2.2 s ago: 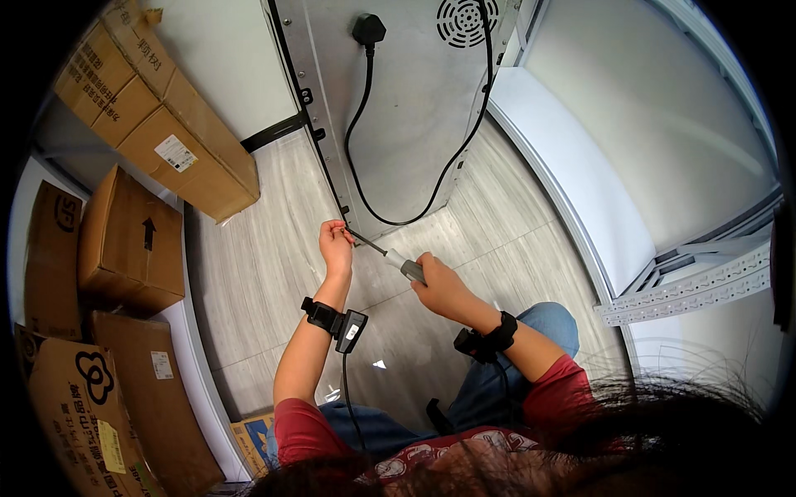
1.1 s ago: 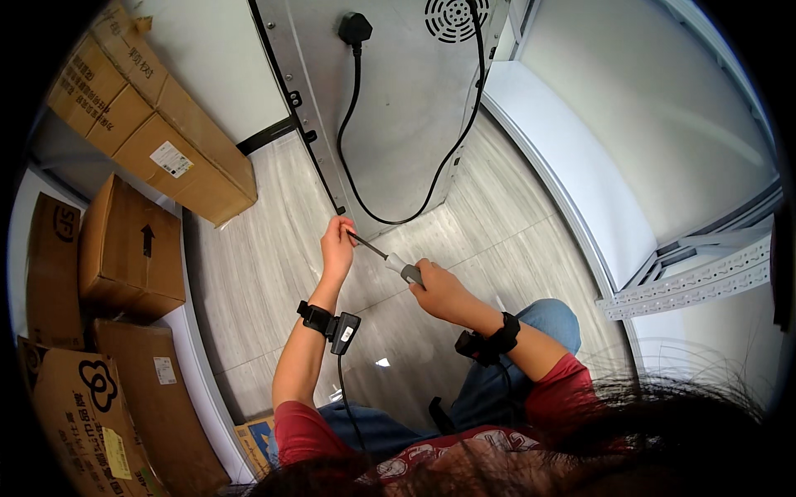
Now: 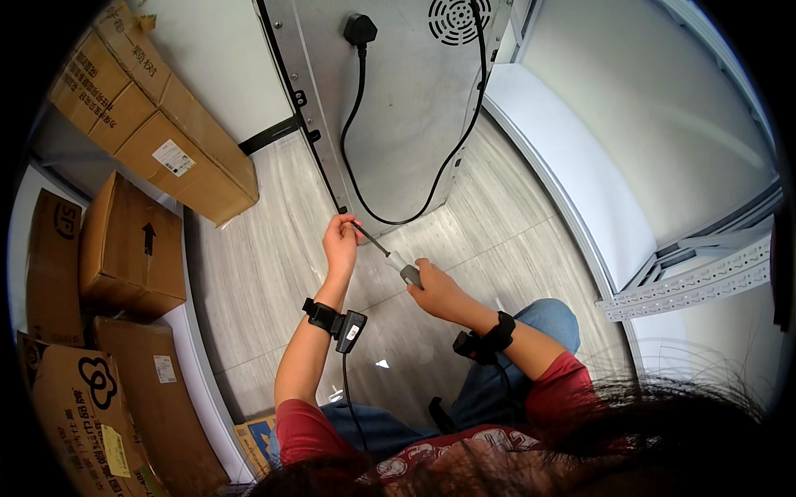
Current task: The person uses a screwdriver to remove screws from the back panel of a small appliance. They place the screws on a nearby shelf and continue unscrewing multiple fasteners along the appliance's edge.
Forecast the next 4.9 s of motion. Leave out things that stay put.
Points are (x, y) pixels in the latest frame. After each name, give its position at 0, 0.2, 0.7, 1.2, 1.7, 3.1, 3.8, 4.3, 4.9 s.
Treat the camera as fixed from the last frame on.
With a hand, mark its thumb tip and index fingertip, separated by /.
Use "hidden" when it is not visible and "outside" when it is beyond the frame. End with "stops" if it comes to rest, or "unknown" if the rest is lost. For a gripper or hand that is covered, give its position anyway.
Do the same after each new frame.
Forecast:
large screwdriver with grey and white handle: (394, 258) (397, 257) (397, 259) (398, 255) (397, 183) (314, 51) (318, 41) (319, 21) (311, 20)
left hand: (349, 222)/(355, 216) (353, 220)/(359, 214) (354, 229)/(361, 212) (359, 211)/(361, 201) (344, 122)/(330, 94) (312, 56)/(294, 41) (317, 53)/(314, 75) (334, 26)/(326, 56) (324, 41)/(327, 69)
right hand: (410, 286)/(418, 276) (411, 286)/(416, 273) (410, 289)/(415, 275) (409, 286)/(411, 266) (425, 231)/(421, 190) (328, 73)/(361, 56) (329, 25)/(390, 25) (324, 9)/(386, 29) (347, 4)/outside

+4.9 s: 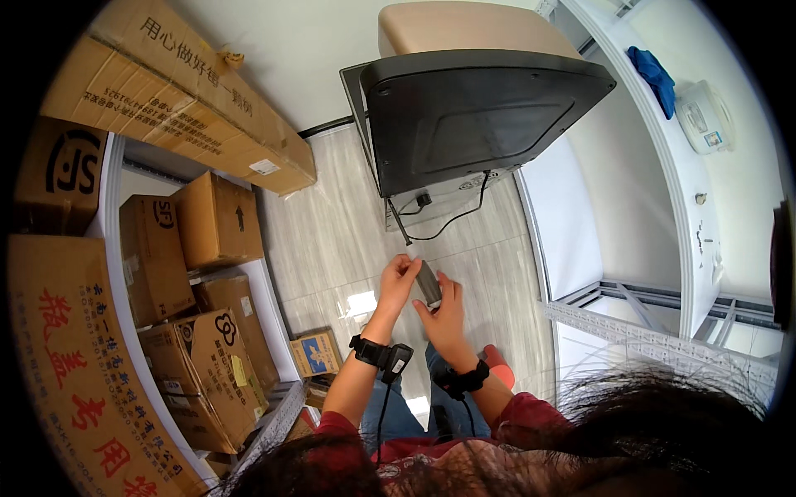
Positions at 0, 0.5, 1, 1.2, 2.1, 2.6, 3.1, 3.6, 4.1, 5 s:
large screwdriver with grey and white handle: (413, 251) (414, 249) (416, 249) (416, 248) (418, 248) (416, 247) (417, 249) (427, 267) (614, 297) (705, 295)
left hand: (416, 259)/(415, 269) (412, 258)/(415, 256) (416, 259)/(422, 262) (419, 264)/(424, 263) (420, 263)/(418, 255) (420, 259)/(415, 250) (422, 261)/(411, 246) (434, 280)/(420, 257) (616, 311)/(632, 293) (687, 246)/(693, 240)
right hand: (426, 295)/(438, 274) (424, 291)/(441, 268) (427, 289)/(440, 275) (432, 286)/(445, 270) (431, 288)/(442, 270) (431, 285)/(444, 265) (427, 285)/(441, 270) (434, 301)/(446, 283) (598, 315)/(610, 303) (694, 297)/(697, 301)

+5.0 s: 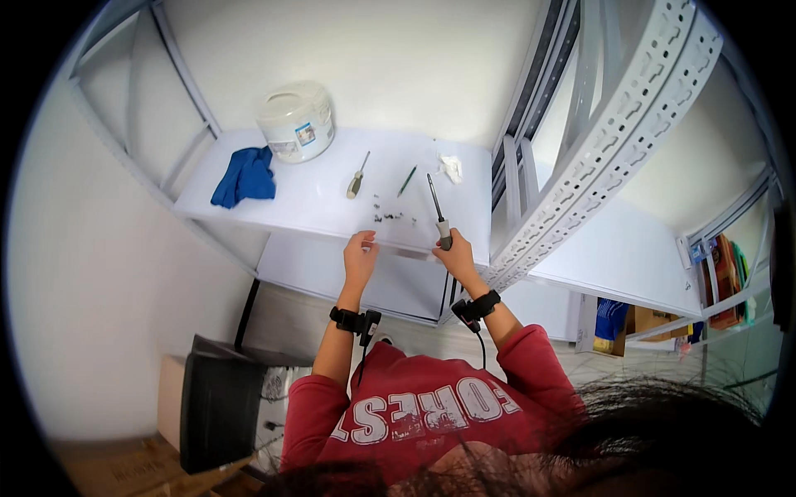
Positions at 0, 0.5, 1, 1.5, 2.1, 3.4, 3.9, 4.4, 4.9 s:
large screwdriver with grey and white handle: (443, 225) (423, 206) (414, 208) (414, 209) (414, 212) (421, 210) (418, 279) (341, 377) (334, 481)
left hand: (376, 244)/(373, 232) (385, 228)/(387, 216) (382, 231)/(381, 214) (392, 225)/(394, 214) (404, 220)/(403, 218) (416, 226)/(422, 233) (413, 299)/(419, 304) (346, 389)/(352, 387) (288, 481)/(290, 478)
right hand: (434, 248)/(444, 241) (418, 230)/(429, 218) (415, 229)/(423, 216) (419, 228)/(423, 218) (420, 230)/(424, 222) (419, 232)/(426, 225) (418, 301)/(425, 291) (352, 396)/(356, 384) (349, 488)/(344, 476)

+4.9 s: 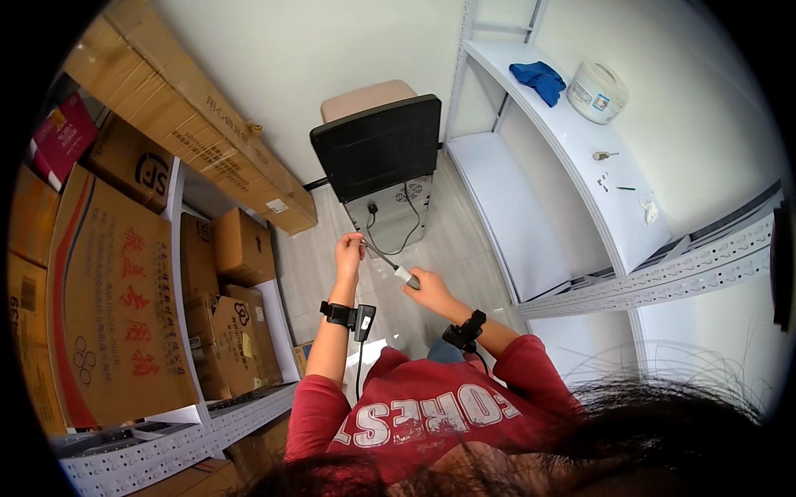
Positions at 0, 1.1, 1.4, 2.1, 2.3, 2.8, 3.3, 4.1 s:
large screwdriver with grey and white handle: (400, 271) (388, 293) (383, 294) (388, 288) (391, 287) (395, 284) (411, 286) (450, 269)
left hand: (359, 236)/(363, 236) (345, 253)/(351, 255) (344, 254)/(350, 256) (348, 251)/(354, 252) (351, 251)/(357, 253) (354, 252)/(359, 254) (378, 249)/(387, 252) (441, 244)/(439, 239)
right hand: (403, 287)/(411, 277) (391, 307)/(398, 299) (384, 309)/(394, 302) (388, 303)/(399, 297) (392, 304)/(402, 296) (400, 300)/(408, 291) (413, 302)/(422, 294) (448, 281)/(454, 280)

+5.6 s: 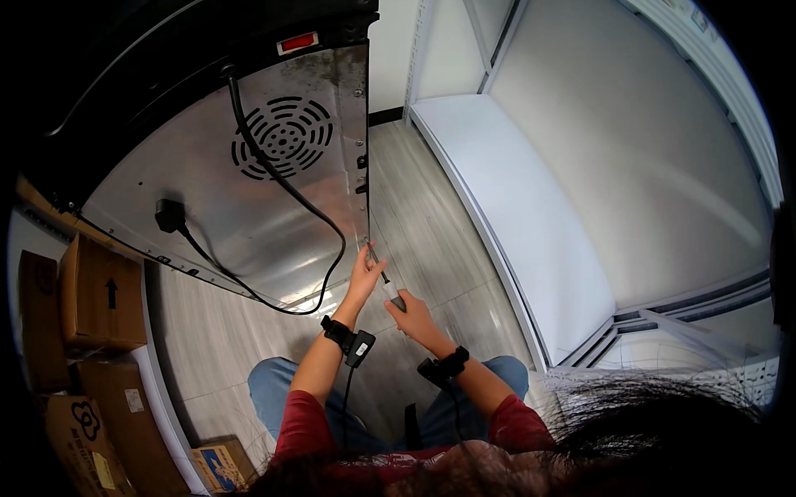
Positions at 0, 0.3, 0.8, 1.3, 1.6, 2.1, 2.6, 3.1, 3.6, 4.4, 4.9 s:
large screwdriver with grey and white handle: (389, 288) (384, 284) (389, 276) stops
left hand: (385, 261)/(375, 243) (378, 259)/(373, 249) (387, 268)/(393, 285) (396, 275)/(396, 295) (393, 274)/(397, 293) (389, 276)/(391, 291) (385, 275)/(392, 290) (388, 273)/(398, 286) (387, 276)/(390, 289) stops
right hand: (387, 303)/(398, 306) (382, 300)/(390, 303) (395, 313)/(407, 295) (401, 305)/(413, 289) (402, 303)/(413, 288) (399, 305)/(412, 289) (390, 308)/(404, 291) (392, 308)/(405, 296) (394, 307)/(406, 292) (401, 300)/(410, 291) (407, 298)/(407, 309)

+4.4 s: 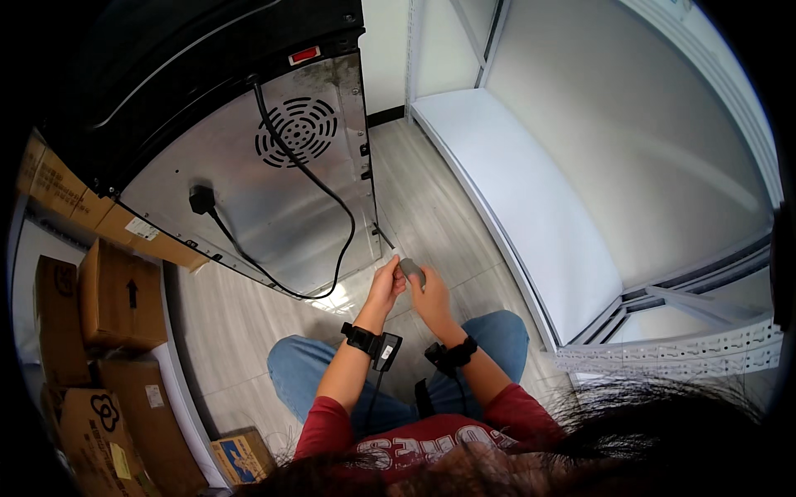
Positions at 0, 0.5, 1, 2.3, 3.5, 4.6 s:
large screwdriver with grey and white handle: (398, 253) (395, 257) (404, 266) (418, 293) (417, 299) (415, 309)
left hand: (398, 254)/(398, 269) (399, 255)/(400, 271) (406, 269)/(406, 280) (377, 263)/(381, 258) (371, 257)/(381, 260) (377, 269)/(380, 260)
right hand: (409, 278)/(417, 271) (414, 276)/(415, 289) (401, 297)/(411, 283) (430, 320)/(438, 306) (432, 326)/(437, 309) (432, 333)/(436, 318)

